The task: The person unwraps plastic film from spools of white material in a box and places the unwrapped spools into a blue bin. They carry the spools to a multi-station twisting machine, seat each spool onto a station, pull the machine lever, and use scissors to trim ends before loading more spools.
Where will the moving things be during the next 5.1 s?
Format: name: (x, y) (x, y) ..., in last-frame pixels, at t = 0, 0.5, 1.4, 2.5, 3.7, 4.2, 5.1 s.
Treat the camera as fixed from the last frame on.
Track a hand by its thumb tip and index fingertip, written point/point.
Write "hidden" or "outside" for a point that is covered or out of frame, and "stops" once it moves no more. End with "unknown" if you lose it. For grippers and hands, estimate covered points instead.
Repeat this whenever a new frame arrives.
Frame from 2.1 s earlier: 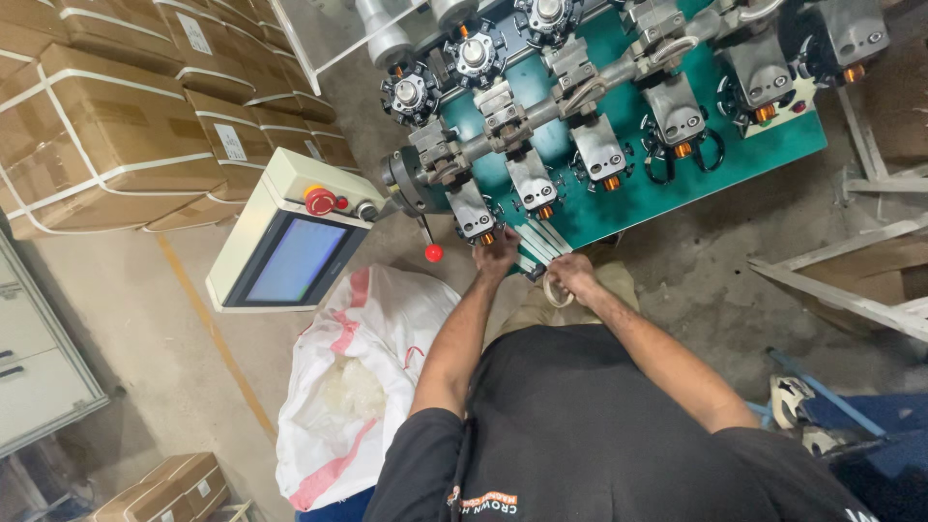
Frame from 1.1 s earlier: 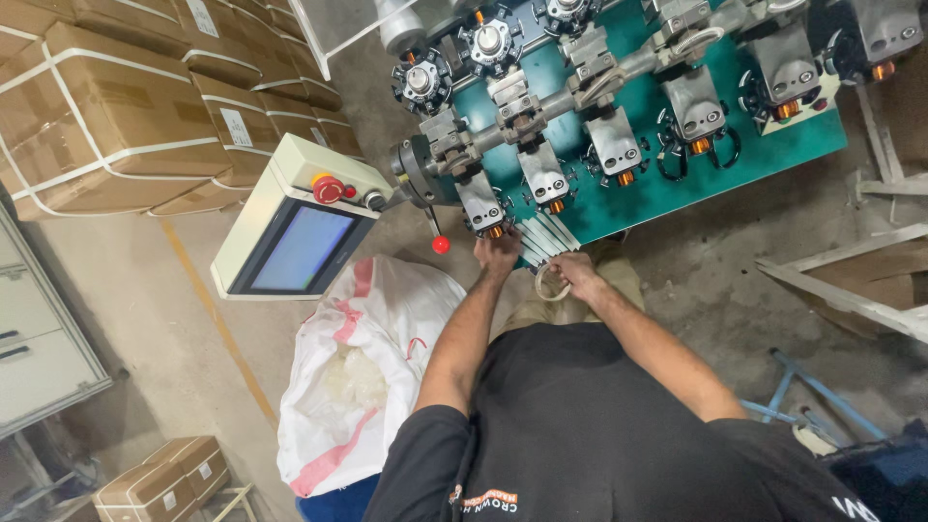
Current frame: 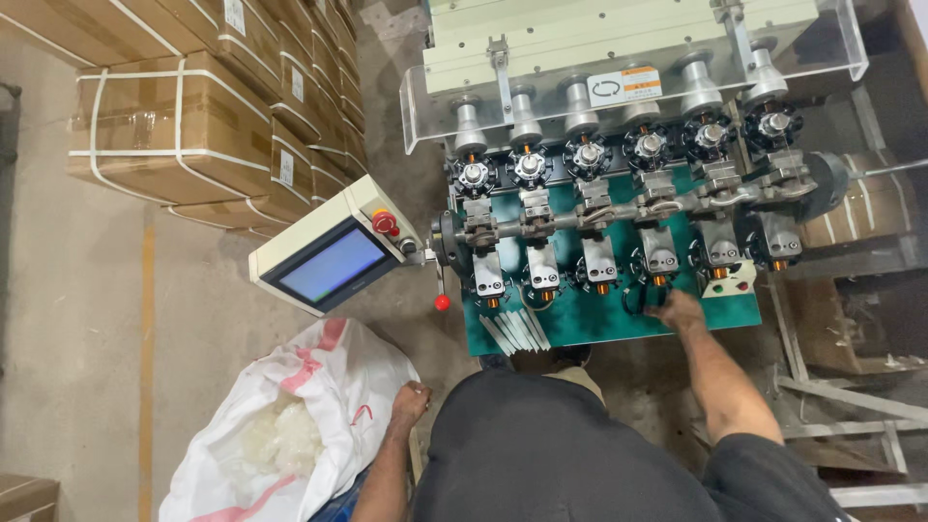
black-handled scissors: (647, 294) (645, 349) (872, 172) (849, 169) (779, 179) (712, 187) (739, 196)
left hand: (433, 383)/(431, 391) (540, 328)/(540, 326) (763, 132)/(749, 134) (711, 179)/(718, 169) (646, 173)/(641, 166) (606, 158)/(606, 154) (585, 156)/(579, 164)
right hand: (638, 307)/(661, 306) (636, 351)/(634, 363) (854, 200)/(886, 179) (819, 198)/(823, 189) (749, 211)/(749, 197) (691, 217)/(693, 206) (721, 221)/(722, 214)

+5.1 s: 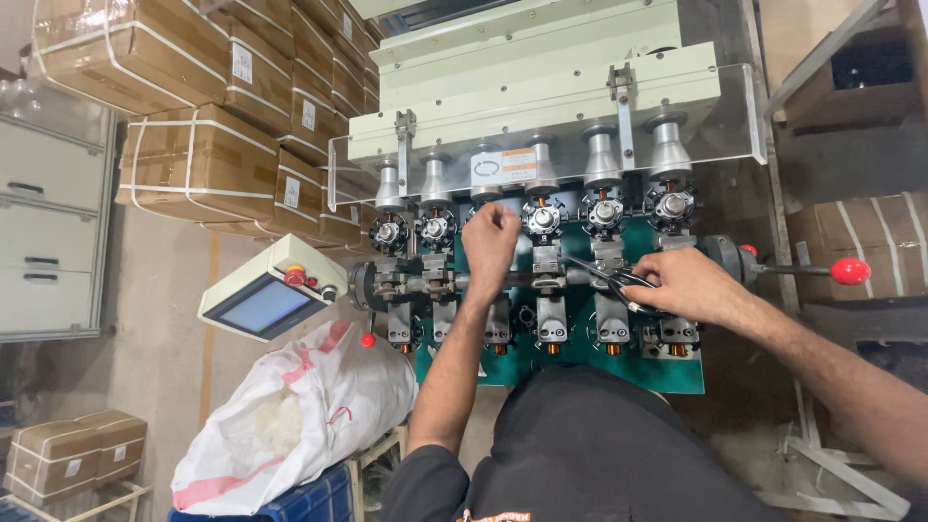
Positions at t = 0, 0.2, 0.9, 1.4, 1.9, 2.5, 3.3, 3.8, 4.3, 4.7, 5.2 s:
black-handled scissors: (618, 280) (623, 280) (553, 271) (534, 283) (551, 281) (463, 281) (469, 273) (438, 275) (447, 276) (418, 268) (465, 311)
left hand: (511, 212)/(509, 217) (533, 243)/(528, 244) (489, 238)/(479, 240) (471, 222)/(471, 217) (451, 246)/(447, 239) (453, 219)/(457, 217) (401, 247)/(394, 247) (414, 241)/(413, 241) (410, 239)/(409, 237) (409, 240)/(408, 239) (387, 247)/(390, 243)
right hand: (629, 293)/(643, 282) (632, 293)/(646, 284) (566, 292)/(581, 263) (547, 297)/(565, 281) (564, 294)/(578, 279) (475, 293)/(494, 277) (483, 289)/(500, 269) (449, 292)/(473, 271) (456, 291)/(483, 272) (428, 283)/(452, 269) (471, 322)/(494, 314)

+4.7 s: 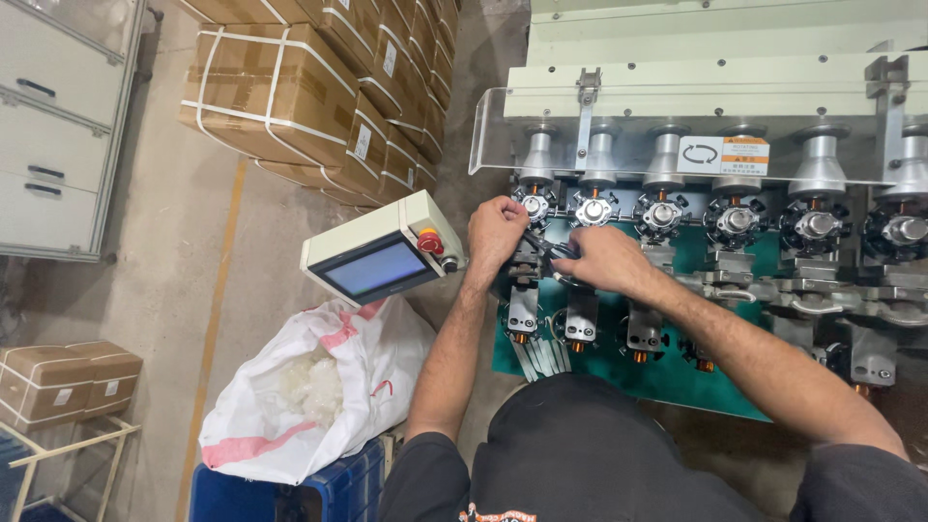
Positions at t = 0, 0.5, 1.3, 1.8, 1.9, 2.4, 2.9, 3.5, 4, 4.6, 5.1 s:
black-handled scissors: (552, 251) (609, 307) (690, 410) (730, 424) (734, 412) (713, 370) (720, 366) stops
black stator with copper coil: (522, 329) (522, 329) (522, 329) (522, 329) (522, 329) (522, 329) (522, 329) (524, 328) (543, 377) (543, 378) (561, 382)
left hand: (523, 217)/(520, 215) (504, 220)/(507, 217) (707, 254)/(701, 200) (686, 246)/(689, 228) (683, 251)/(691, 228) (654, 383)/(656, 362) (484, 327)/(478, 316) (515, 275)/(532, 274) (558, 381)/(556, 355) (531, 344)/(553, 349) (543, 341)/(565, 352)
right hand: (556, 269)/(579, 257) (608, 321)/(629, 314) (688, 424)/(701, 429) (724, 435)/(735, 443) (724, 418)/(739, 424) (694, 357)/(721, 373) (648, 381)/(663, 387) (554, 302)/(537, 300) (550, 343)/(557, 368) (588, 374)/(578, 362) (586, 363)/(573, 350)

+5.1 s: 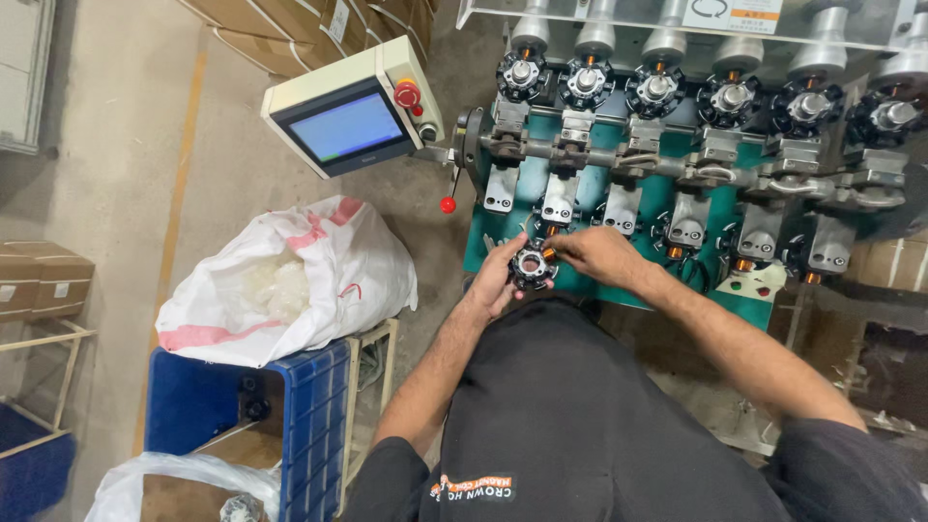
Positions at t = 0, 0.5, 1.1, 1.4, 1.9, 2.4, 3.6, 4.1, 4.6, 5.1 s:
black stator with copper coil: (532, 264) (515, 248) (483, 294) (497, 280) (524, 267) (532, 294) (592, 248) stops
black stator with copper coil: (555, 220) (555, 220) (555, 220) (555, 220) (555, 220) (555, 220) (545, 267) (543, 268) (534, 253) (493, 260)
white tape strip: hidden hidden (538, 270) (519, 274) (533, 252) hidden hidden hidden hidden hidden
left hand: (517, 233)/(538, 247) (526, 243)/(526, 233) (494, 299)/(492, 283) (504, 293)/(503, 261) (522, 266)/(538, 248) (532, 290)/(546, 279) (556, 278)/(554, 257) (545, 254)/(550, 252) (518, 224)/(543, 232) (500, 259)/(502, 255)
right hand: (559, 256)/(547, 244) (544, 281)/(549, 279) (547, 265)/(545, 269) (534, 270)/(542, 281) (559, 246)/(562, 250) (543, 288)/(551, 292) (546, 237)/(554, 242) (566, 265)/(563, 257) (551, 246)/(549, 236) (540, 274)/(540, 288)

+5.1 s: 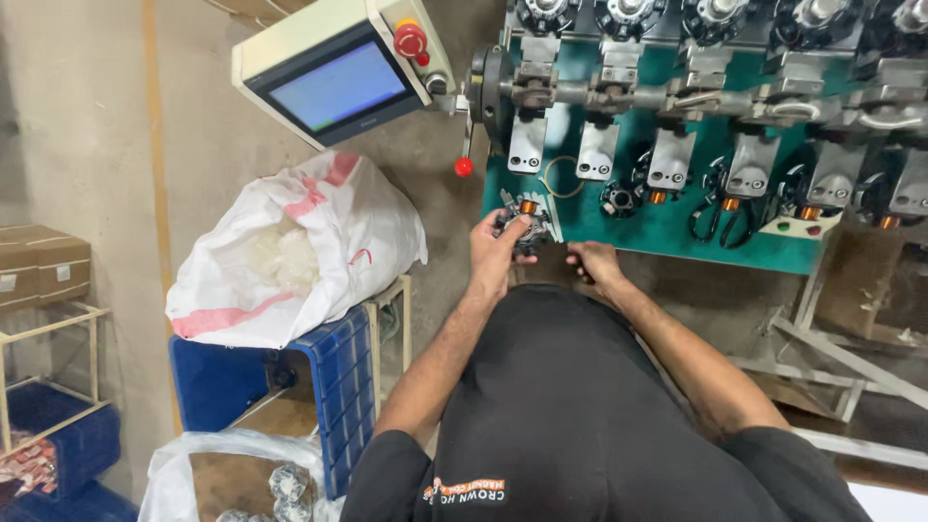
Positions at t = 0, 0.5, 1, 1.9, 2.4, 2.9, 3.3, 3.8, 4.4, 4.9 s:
black stator with copper coil: (521, 228) (514, 251) (564, 263) (564, 273) hidden hidden hidden hidden hidden hidden
black stator with copper coil: (661, 184) (661, 184) (661, 184) (661, 184) (661, 184) (654, 192) (602, 217) (577, 232) (564, 232) (488, 231)
white tape strip: (554, 220) (541, 223) (569, 236) hidden hidden hidden hidden hidden hidden hidden
left hand: (524, 219)/(525, 214) (526, 261)/(512, 226) (554, 249)/(571, 227) (565, 253)/(560, 243) (576, 224)/(580, 222) (640, 124)/(653, 124) (590, 223)/(589, 198) (579, 217)/(574, 207) (552, 204)/(558, 196) (493, 227)/(493, 222)
right hand: (564, 228)/(565, 243) (550, 215)/(550, 221) (597, 223)/(601, 224) (579, 264)/(582, 265) (653, 200)/(646, 196) (679, 145)/(633, 167) (610, 186)/(601, 203) (588, 202)/(581, 190) (576, 227)/(576, 218) (559, 233)/(559, 243)

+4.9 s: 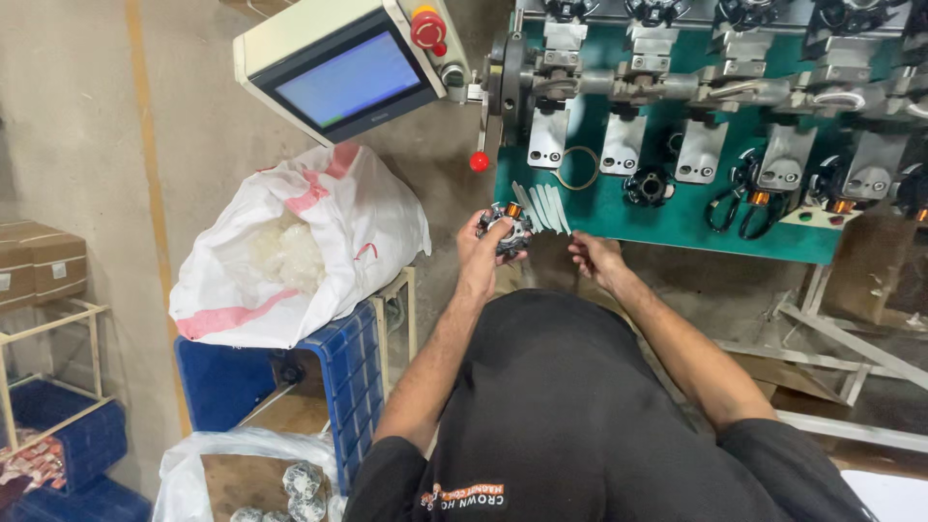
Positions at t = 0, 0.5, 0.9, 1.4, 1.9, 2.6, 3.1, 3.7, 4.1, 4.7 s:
black stator with copper coil: (648, 187) (648, 187) (648, 187) (648, 187) (685, 185) (766, 354) outside hidden hidden hidden
black stator with copper coil: (505, 228) (536, 250) (582, 255) (602, 267) (654, 180) hidden hidden hidden hidden hidden
black stator with metal hub: hidden hidden hidden hidden hidden hidden hidden (621, 257) (546, 192) (536, 159)
white tape strip: (561, 215) (530, 219) (586, 230) (605, 263) hidden hidden hidden hidden hidden hidden
left hand: (507, 222)/(506, 217) (541, 256)/(533, 228) (567, 239)/(589, 223) (594, 274)/(613, 220) (671, 171)/(660, 161) (672, 163)/(668, 115) (662, 159)/(665, 124) (642, 252)/(625, 226) (511, 166)/(543, 176) (515, 117)/(561, 118)
right hand: (572, 225)/(572, 235) (559, 224)/(564, 232) (612, 231)/(614, 231) (611, 278)/(615, 256) (678, 173)/(676, 168) (776, 339)/(757, 334) outside (640, 265)/(635, 237) (548, 194)/(542, 202) (545, 188)/(538, 186)

